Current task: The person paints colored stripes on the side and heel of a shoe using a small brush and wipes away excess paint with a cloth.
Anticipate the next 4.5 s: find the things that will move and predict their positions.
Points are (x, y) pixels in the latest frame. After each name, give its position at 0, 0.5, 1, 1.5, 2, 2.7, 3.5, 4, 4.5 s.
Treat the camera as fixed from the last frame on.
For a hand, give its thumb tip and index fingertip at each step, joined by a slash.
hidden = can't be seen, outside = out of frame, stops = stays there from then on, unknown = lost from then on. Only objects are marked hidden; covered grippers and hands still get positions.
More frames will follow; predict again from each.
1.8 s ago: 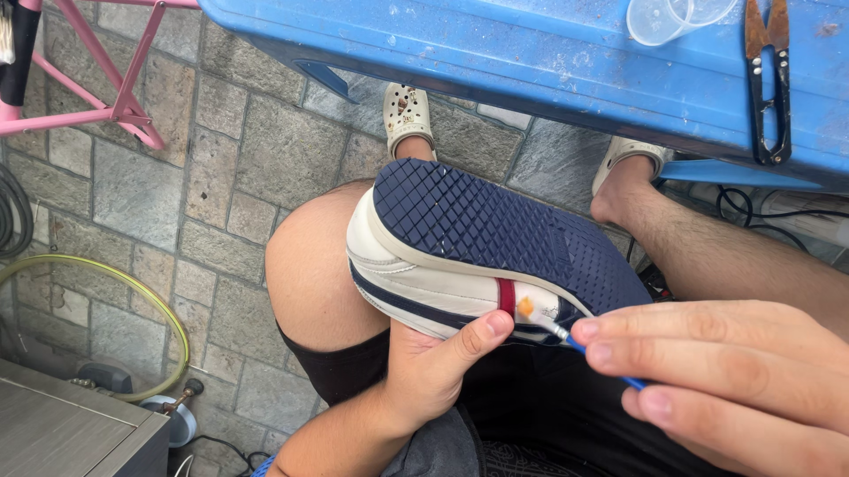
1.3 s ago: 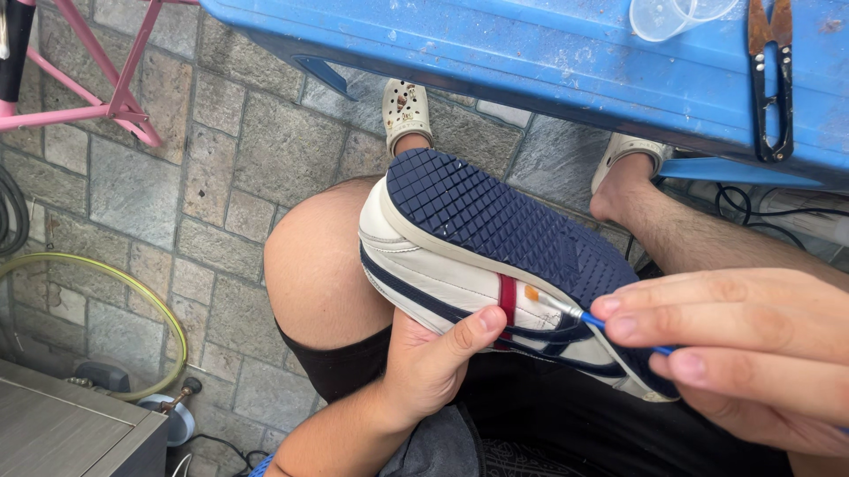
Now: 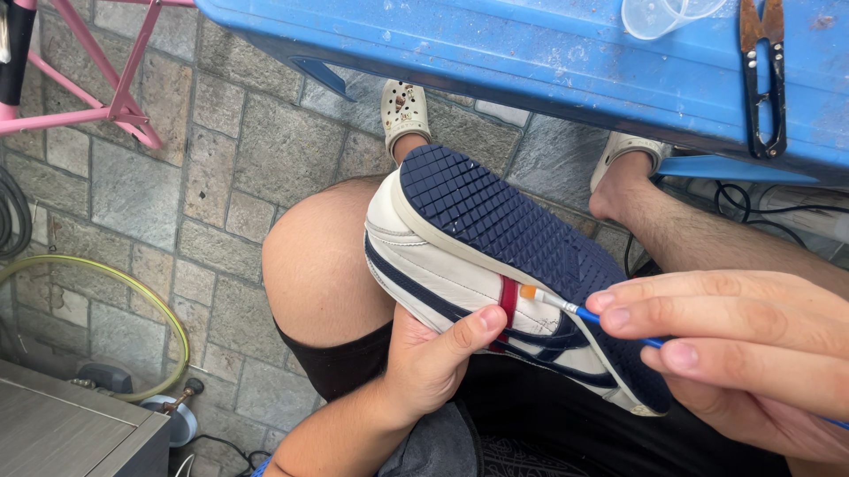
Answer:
small blue paintbrush: (657, 344) (660, 389) (668, 373) (678, 381) (673, 379) (668, 368) (642, 399) (655, 387) (663, 391)
left hand: (489, 314)/(494, 269) (482, 321)/(486, 272) (489, 330)/(496, 285) (492, 333)/(502, 293) (491, 331)/(496, 289) (490, 328)/(496, 289) (489, 323)/(495, 288) (489, 321)/(496, 287) (490, 316)/(500, 286)
right hand: (650, 348)/(658, 334) (650, 380)/(653, 373) (657, 373)/(667, 362) (665, 380)/(692, 368) (669, 374)/(676, 360) (672, 368)/(683, 363) (652, 387)/(642, 364) (645, 389)/(637, 368) (631, 383)/(662, 387)

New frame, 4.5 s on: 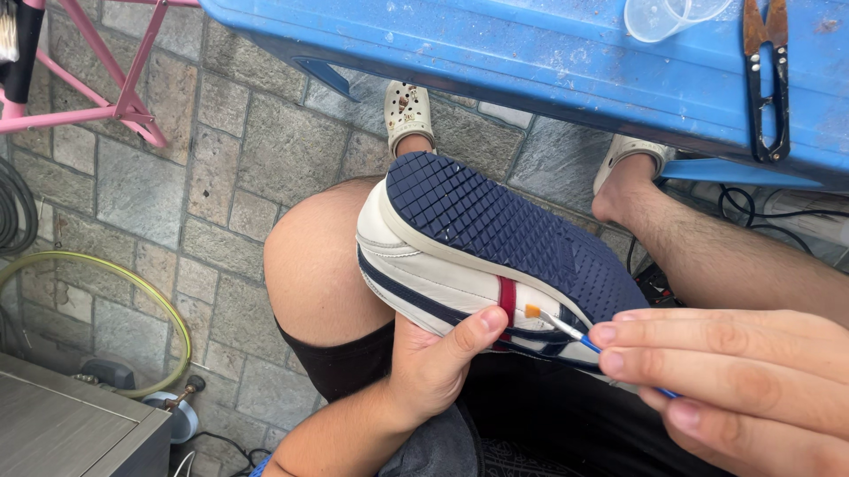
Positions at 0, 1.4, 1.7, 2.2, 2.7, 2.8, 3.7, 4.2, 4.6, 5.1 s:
white sneaker with navy sole and stripes: (499, 266) (503, 283) (509, 285) (513, 289) (513, 288) (509, 287) (500, 277) (500, 275) (503, 277) (506, 278)
small blue paintbrush: (663, 391) (648, 392) (684, 295) (673, 269) (699, 281) (781, 150) (728, 206) (700, 235) (649, 233) (657, 253)
left hand: (491, 315)/(501, 286) (497, 318)/(500, 276) (500, 319)/(503, 269) (515, 324)/(520, 279) (514, 319)/(521, 281) (507, 316)/(510, 272) (495, 307)/(490, 256) (496, 304)/(491, 256) (498, 308)/(496, 262) (500, 309)/(501, 265)
right hand: (631, 383)/(662, 386) (646, 386)/(672, 366) (670, 299)/(718, 196) (636, 302)/(640, 235) (666, 285)/(672, 226) (754, 187)/(776, 132) (827, 52)/(803, 48) (720, 234)/(725, 178) (620, 269)/(619, 200) (614, 293)/(608, 217)

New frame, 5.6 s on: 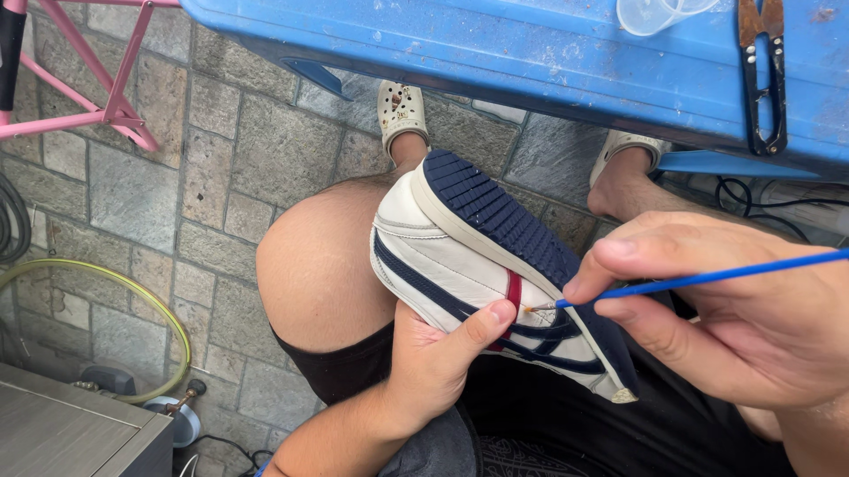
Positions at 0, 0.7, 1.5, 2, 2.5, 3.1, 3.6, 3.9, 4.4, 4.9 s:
small blue paintbrush: (670, 284) (650, 264) (632, 272) (626, 263) (622, 266) (650, 251) (640, 252) (668, 232) (673, 321) (662, 330)
left hand: (499, 308)/(499, 267) (498, 303)/(501, 272) (502, 303)/(507, 277) (500, 302)/(505, 270) (500, 301)/(506, 278) (498, 301)/(500, 264) (498, 302)/(501, 268) (498, 303)/(504, 269) (474, 297)/(473, 253) (462, 299)/(461, 257)
right hand: (609, 307)/(607, 231) (598, 299)/(596, 229) (587, 294)/(581, 238) (589, 294)/(587, 228) (589, 289)/(586, 233) (610, 284)/(603, 216) (603, 284)/(603, 214) (609, 265)/(616, 200) (633, 314)/(646, 284) (632, 322)/(646, 306)

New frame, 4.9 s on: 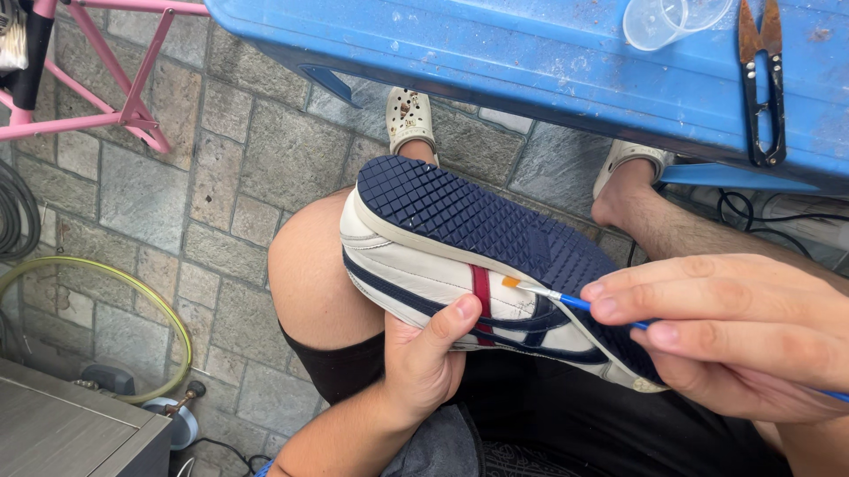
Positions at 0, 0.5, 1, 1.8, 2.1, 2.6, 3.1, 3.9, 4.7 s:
white sneaker with navy sole and stripes: (491, 272) (476, 254) (420, 216) (455, 266) (455, 274) (457, 257) (464, 255) (470, 276) (462, 267)
small blue paintbrush: (663, 331) (683, 321) (487, 412) (578, 384) (594, 383) (587, 383) (663, 357) (645, 389) (616, 393)
gray and blue cloth: (438, 448) (438, 448) (413, 453) (527, 345) (531, 358) (520, 361) (552, 372) (553, 387) (550, 353)
left hand: (466, 302)/(466, 261) (451, 280)/(440, 231) (425, 254)/(412, 215) (499, 322)/(501, 296) (507, 328)/(512, 306) (489, 313)/(489, 280) (487, 311)/(484, 267) (514, 350)/(521, 316) (501, 331)/(498, 300)
right hand: (634, 325)/(647, 307) (689, 332)/(692, 317) (450, 446)/(470, 433) (532, 346)/(547, 309) (547, 332)/(550, 305) (545, 340)/(536, 321) (583, 321)/(575, 297) (581, 340)/(577, 321) (583, 357)/(560, 315)

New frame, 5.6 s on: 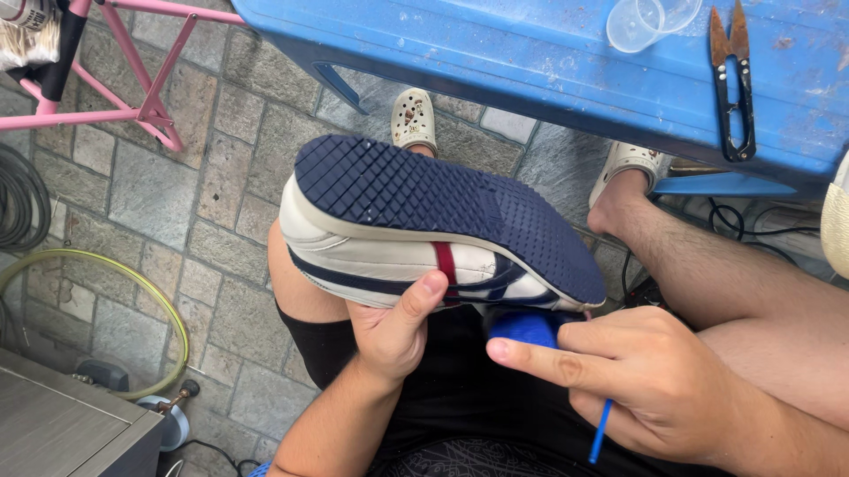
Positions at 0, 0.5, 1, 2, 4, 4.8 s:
white sneaker with navy sole and stripes: (440, 232) (424, 225) (449, 236) (472, 266) (452, 221) (465, 217)
small blue paintbrush: (609, 404) (566, 365) (656, 375) (644, 359) (472, 456) (803, 306)
gray and blue cloth: (528, 327) (529, 312) (541, 333) (561, 331) (404, 455) (425, 421)
left hand: (437, 279)/(420, 238) (421, 276)/(409, 251) (463, 288)/(463, 264) (495, 325)/(496, 304) (454, 274)/(452, 246) (465, 264)/(463, 217)
right hand: (566, 380)/(508, 335) (544, 379)/(549, 365) (581, 397)/(558, 365) (570, 314)/(556, 289) outside (762, 403)/(728, 409)

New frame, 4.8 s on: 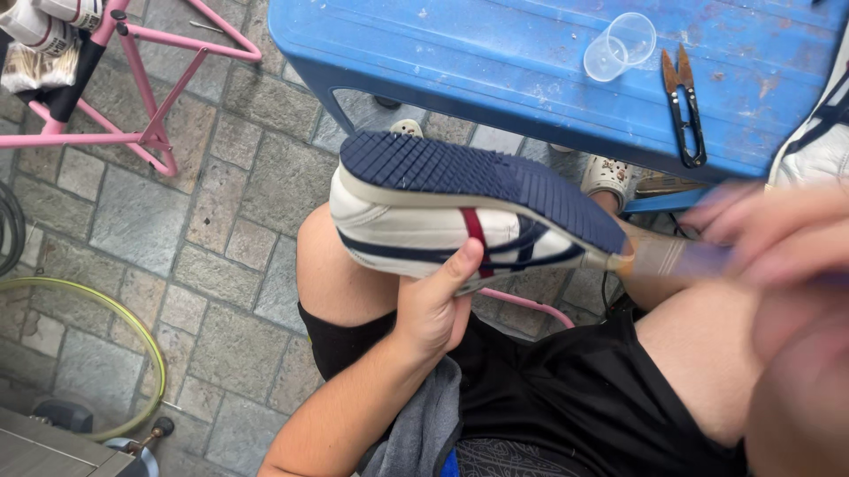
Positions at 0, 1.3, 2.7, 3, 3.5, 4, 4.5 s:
white sneaker with navy sole and stripes: (471, 209) (497, 233) (496, 236) (499, 237) stops
small blue paintbrush: (749, 265) (758, 50) (653, 286) (655, 289) (657, 290) (663, 289) (669, 284)
left hand: (472, 249)/(468, 211) (457, 256)/(464, 231) (461, 260)/(465, 236) (465, 262)/(470, 237) stops
right hand: (725, 344)/(699, 358) (747, 85)/(753, 64) (636, 291)/(648, 267) (647, 294)/(655, 273) (655, 295)/(658, 270) (655, 292)/(656, 274) (652, 289)/(645, 268)

